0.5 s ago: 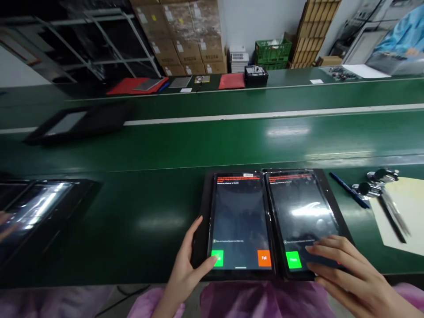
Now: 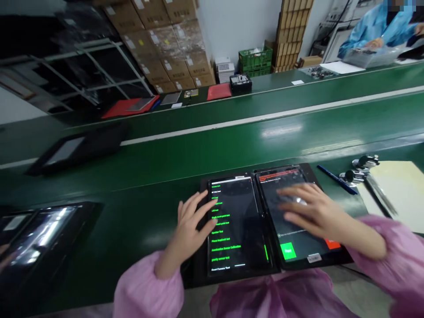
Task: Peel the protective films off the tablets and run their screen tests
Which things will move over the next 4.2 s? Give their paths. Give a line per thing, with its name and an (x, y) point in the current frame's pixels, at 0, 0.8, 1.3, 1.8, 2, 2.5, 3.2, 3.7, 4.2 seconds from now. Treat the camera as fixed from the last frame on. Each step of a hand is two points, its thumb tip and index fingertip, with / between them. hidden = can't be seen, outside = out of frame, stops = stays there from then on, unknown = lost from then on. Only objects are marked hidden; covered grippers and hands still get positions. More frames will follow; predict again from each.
black tray with two tablets: (266, 221) (266, 221) (266, 221) (266, 221) (266, 221) (266, 221) (266, 221) (266, 221) (250, 151)
clear protective film: (297, 216) (297, 216) (297, 216) (297, 216) (297, 216) (297, 216) (297, 216) (297, 216) (273, 146)
clear protective film: (237, 223) (237, 223) (237, 223) (237, 223) (237, 223) (237, 223) (237, 223) (237, 223) (225, 154)
left hand: (214, 214)/(216, 200) (215, 194)/(218, 189) (212, 196)/(218, 190) (225, 193)/(230, 182) (238, 194)/(240, 181) (245, 204)/(241, 187) (251, 205)/(245, 190) (199, 215)/(200, 194) (179, 149)/(201, 151)
right hand: (279, 211)/(272, 207) (264, 182)/(262, 185) (265, 182)/(261, 183) (300, 164)/(293, 157) (300, 171)/(294, 158) (297, 178)/(296, 157) (288, 181)/(277, 174) (328, 191)/(314, 178) (299, 139)/(281, 142)

